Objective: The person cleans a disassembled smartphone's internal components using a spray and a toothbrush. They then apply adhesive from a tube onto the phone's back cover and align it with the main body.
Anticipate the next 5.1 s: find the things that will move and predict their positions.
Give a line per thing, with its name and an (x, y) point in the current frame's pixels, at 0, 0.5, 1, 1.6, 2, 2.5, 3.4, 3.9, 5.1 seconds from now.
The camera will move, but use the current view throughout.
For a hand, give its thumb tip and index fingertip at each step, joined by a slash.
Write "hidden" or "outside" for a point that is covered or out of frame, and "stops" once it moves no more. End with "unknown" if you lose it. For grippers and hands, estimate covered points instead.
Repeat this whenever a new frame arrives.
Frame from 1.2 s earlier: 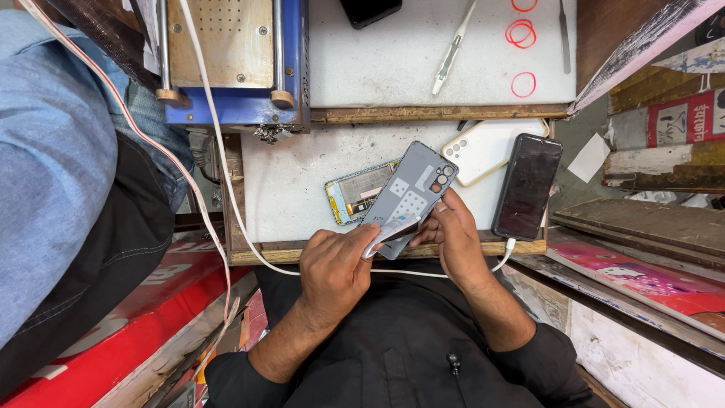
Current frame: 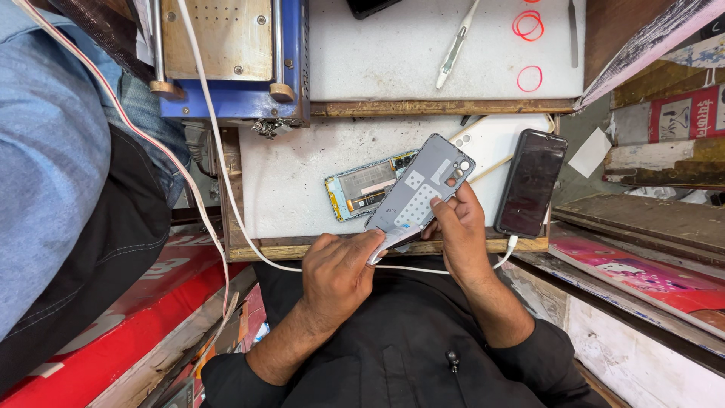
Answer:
gray phone back cover: (420, 190) (429, 187) (436, 182) (446, 178) (447, 178) (451, 179) (412, 216) stops
black and silver adhesive tube: (392, 240) (393, 243) (392, 242) (389, 244) (387, 245) (354, 229) (366, 193) (376, 194) (355, 202)
left hand: (376, 249)/(378, 231) (376, 253)/(378, 235) (378, 252)/(378, 236) (377, 255)/(375, 239) (373, 255)/(371, 240) (340, 240)/(336, 225) (353, 208)/(344, 191) (362, 207)/(356, 189) (340, 213)/(334, 199)
right hand: (436, 200)/(432, 181) (443, 196)/(438, 176) (450, 193)/(447, 173) (461, 189)/(459, 170) (462, 189)/(462, 170) (466, 189)/(466, 170) (426, 216)/(421, 209) stops

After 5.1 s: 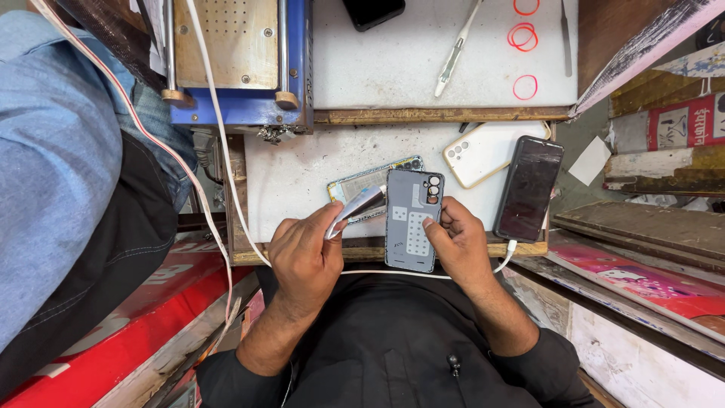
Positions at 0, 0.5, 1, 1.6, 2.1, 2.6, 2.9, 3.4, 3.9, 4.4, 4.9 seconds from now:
gray phone back cover: (413, 221) (413, 222) (417, 222) (417, 219) (421, 217) (428, 213) (434, 207) (437, 203) (427, 213) (383, 231) (335, 222)
black and silver adhesive tube: (356, 207) (354, 206) (360, 211) (358, 220) (362, 224) (368, 228) (368, 238) (363, 243) (279, 184) (273, 189) (273, 189)
left hand: (341, 218)/(335, 205) (338, 218)/(333, 202) (343, 223)/(339, 209) (347, 230)/(340, 217) (348, 233)/(344, 219) (355, 239)/(351, 224) (356, 250)/(352, 235) (350, 258)/(346, 244) (266, 199)/(247, 179) (343, 259)/(381, 224) (300, 269)/(348, 214)
right hand: (428, 221)/(421, 212) (426, 222)/(420, 213) (431, 222)/(424, 210) (432, 219)/(426, 208) (435, 219)/(429, 206) (442, 214)/(436, 200) (446, 211)/(441, 196) (450, 207)/(447, 193) (442, 210)/(435, 188) (397, 226)/(387, 202) (452, 208)/(469, 175)

